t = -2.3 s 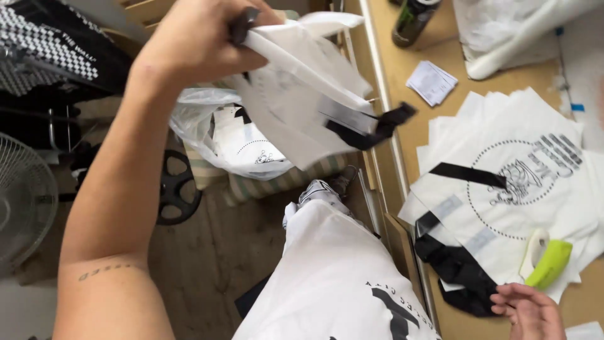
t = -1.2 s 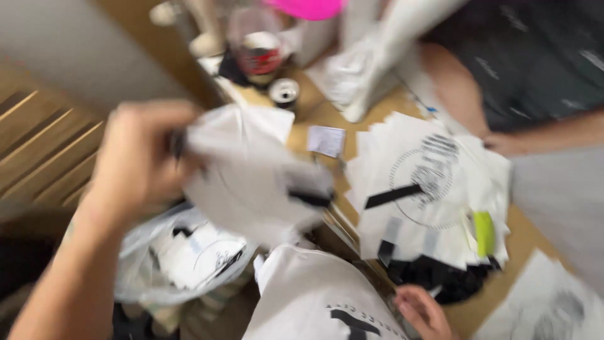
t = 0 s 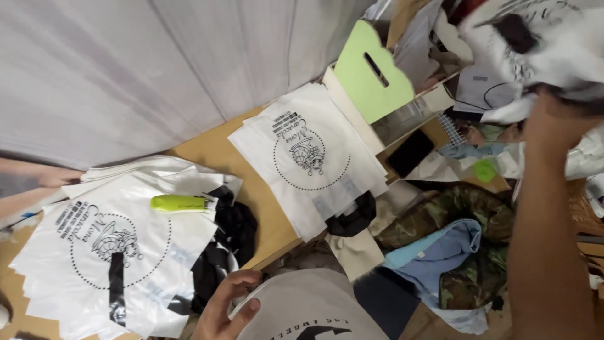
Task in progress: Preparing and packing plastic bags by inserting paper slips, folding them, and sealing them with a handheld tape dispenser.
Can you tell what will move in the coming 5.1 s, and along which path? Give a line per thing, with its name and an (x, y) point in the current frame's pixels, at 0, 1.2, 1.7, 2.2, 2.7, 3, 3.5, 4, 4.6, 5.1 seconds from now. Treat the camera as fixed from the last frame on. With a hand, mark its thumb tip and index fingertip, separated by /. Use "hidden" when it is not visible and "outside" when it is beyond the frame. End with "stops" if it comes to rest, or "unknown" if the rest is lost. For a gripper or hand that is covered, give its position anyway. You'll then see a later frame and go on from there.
white printed plastic bag: (118, 250) (118, 250) (118, 250) (118, 250) (118, 250) (118, 250) (118, 250) (118, 250) (110, 265) (54, 292)
black plastic handle strip: (117, 286) (117, 286) (117, 286) (117, 286) (117, 286) (117, 286) (117, 286) (108, 293) outside (55, 336)
small printed paper slip: outside outside outside outside outside outside (205, 268) (233, 258) (232, 262) (209, 269)
left hand: (254, 301)/(256, 279) (219, 319)/(226, 310) outside outside/(32, 339) outside outside (175, 313)/(162, 289) (104, 308)/(106, 298) outside outside/(55, 334)

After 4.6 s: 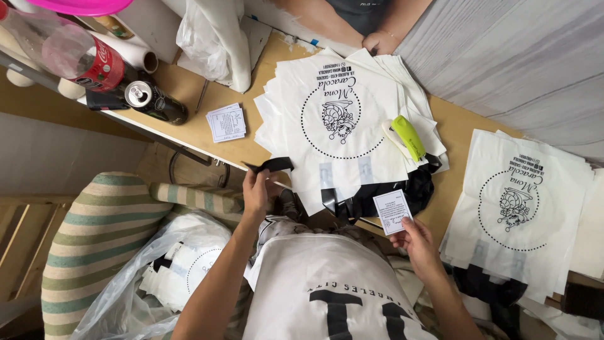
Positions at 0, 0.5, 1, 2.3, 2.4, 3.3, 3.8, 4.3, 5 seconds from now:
white printed plastic bag: (342, 127) (350, 115) (398, 80) (389, 133) (388, 133) (382, 138) (409, 130) (388, 121) (336, 103)
black plastic handle strip: (272, 165) (297, 136) (413, 161) (306, 161) (310, 160) (343, 155) (384, 125) (367, 139) (339, 150)
small printed paper slip: (394, 212) (395, 201) (444, 163) (459, 163) (453, 169) (419, 211) (405, 204) (392, 153) (361, 171)
left hand: (266, 170)/(267, 169) (295, 145)/(300, 135) (427, 191)/(430, 169) (377, 143)/(370, 117) (348, 145)/(341, 122) (340, 165)/(330, 150) (372, 123)/(375, 126) (367, 134)/(365, 139) (364, 169)/(329, 154)
right hand: (404, 220)/(394, 216) (407, 207)/(400, 206) (445, 171)/(443, 181) (458, 175)/(444, 179) (458, 181)/(444, 190) (430, 214)/(422, 219) (417, 208)/(404, 198) (399, 153)/(392, 157) (368, 164)/(369, 165)

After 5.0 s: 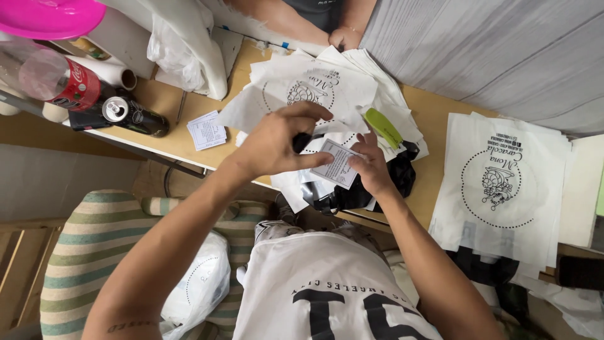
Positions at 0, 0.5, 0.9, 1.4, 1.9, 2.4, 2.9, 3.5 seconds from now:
white printed plastic bag: (302, 99) (304, 103) (322, 122) (310, 110) (316, 121) (329, 148) (341, 157) (308, 128)
black plastic handle strip: (302, 142) (301, 128) (308, 149) (338, 150) (336, 158) (363, 198) (382, 205) (513, 209)
small printed paper slip: (337, 163) (319, 163) (328, 171) (316, 177) (327, 186) (371, 227) (399, 235) (506, 235)
left hand: (330, 158)/(296, 147) (318, 132)/(308, 129) (334, 185)/(321, 128) (329, 143)/(329, 145) (327, 156)/(322, 149) (323, 173)/(319, 166) (331, 178)/(330, 174) (312, 147)/(305, 145)
right hand: (344, 157)/(346, 158) (328, 160)/(329, 161) (325, 168)/(332, 168) (326, 173)/(328, 173) (337, 178)/(344, 189) (376, 220)/(390, 224) (401, 228)/(414, 230) (518, 231)/(529, 247)

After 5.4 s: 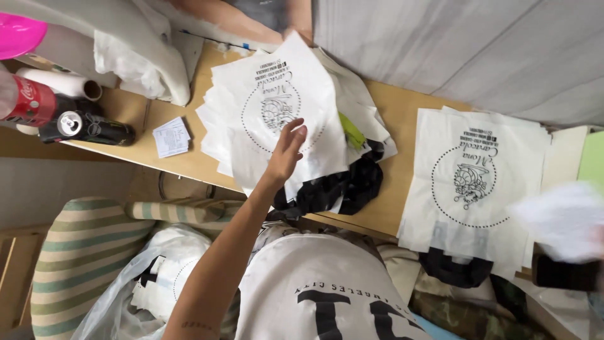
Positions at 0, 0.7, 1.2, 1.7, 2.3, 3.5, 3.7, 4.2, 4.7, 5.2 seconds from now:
white printed plastic bag: (281, 113) (265, 121) (267, 121) (265, 122) stops
small printed paper slip: (562, 219) (280, 134) (280, 134) (280, 134) (280, 134) (280, 134) (280, 134) (280, 134) (280, 134) (276, 124)
left hand: (303, 129)/(298, 121) (275, 188)/(269, 167) (260, 180)/(255, 165) (265, 180)/(262, 170) (264, 184)/(257, 168) (263, 190)/(259, 175) (264, 190)/(259, 175) (264, 190)/(260, 176) (271, 194)/(266, 176) (283, 153)/(277, 133)
right hand: (546, 224)/(553, 215) (310, 174)/(312, 174) (457, 233)/(457, 231) (552, 273)/(556, 284) (555, 276)/(550, 276) (557, 275)/(551, 279) (557, 274)/(552, 278) (556, 272)/(552, 279) (580, 294)/(579, 311) (348, 153)/(364, 127)

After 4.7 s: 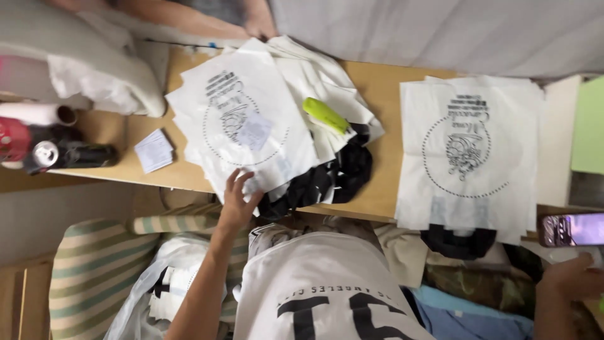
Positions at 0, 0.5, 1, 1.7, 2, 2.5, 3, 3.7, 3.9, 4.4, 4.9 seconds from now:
white printed plastic bag: (243, 118) (243, 118) (243, 118) (233, 124) (235, 125) (232, 127) (225, 127) (226, 131) (223, 130) (228, 135) (230, 136)
small printed paper slip: (254, 131) (253, 121) (258, 122) (284, 163) (280, 188) (272, 191) (272, 188) (283, 184) (283, 183) stops
lime green stapler-like sealer: (326, 115) (323, 116) (341, 108) (345, 102) stops
left hand: (260, 193)/(252, 175) (267, 149)/(257, 130) (263, 136)/(262, 133) (264, 187)/(262, 175) (268, 182)/(266, 175) (269, 176)/(268, 174) (269, 172)/(270, 169) (275, 175)/(281, 164) (273, 172)/(278, 161) (275, 178)/(276, 171) (275, 179)/(274, 177)
right hand: (589, 249)/(589, 266) (332, 140)/(343, 111) (338, 136)/(349, 115) (295, 165)/(301, 166) (293, 181)/(295, 180) (287, 179)/(291, 175) (287, 174)/(289, 171) (294, 169)/(295, 166) (294, 168)/(295, 165) (296, 160)/(299, 155) (290, 173)/(299, 165)

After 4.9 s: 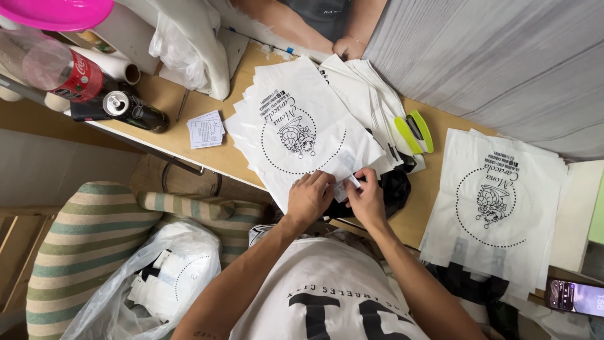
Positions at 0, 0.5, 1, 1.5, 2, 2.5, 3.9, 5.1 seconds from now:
white printed plastic bag: (302, 136) (302, 136) (296, 135) (293, 132) (292, 129) (293, 128) (289, 127) (285, 126)
small printed paper slip: (345, 186) (344, 186) (331, 189) hidden hidden hidden hidden hidden
lime green stapler-like sealer: (413, 133) (413, 133) (413, 133) (413, 133) (414, 131) (386, 172) (340, 187) (338, 184)
left hand: (331, 186)/(331, 184) (331, 190)/(330, 190) (320, 194)/(320, 190) (320, 195)/(321, 183) (318, 185)/(318, 180) (326, 179)/(326, 174) (325, 184)/(328, 167) (316, 176)/(321, 171)
right hand: (347, 183)/(357, 179) (342, 183)/(345, 191) (328, 188)/(328, 199) (321, 184)/(325, 194) (406, 142)/(432, 131) (372, 194)/(397, 166) (339, 181)/(348, 185) (340, 179)/(346, 182)

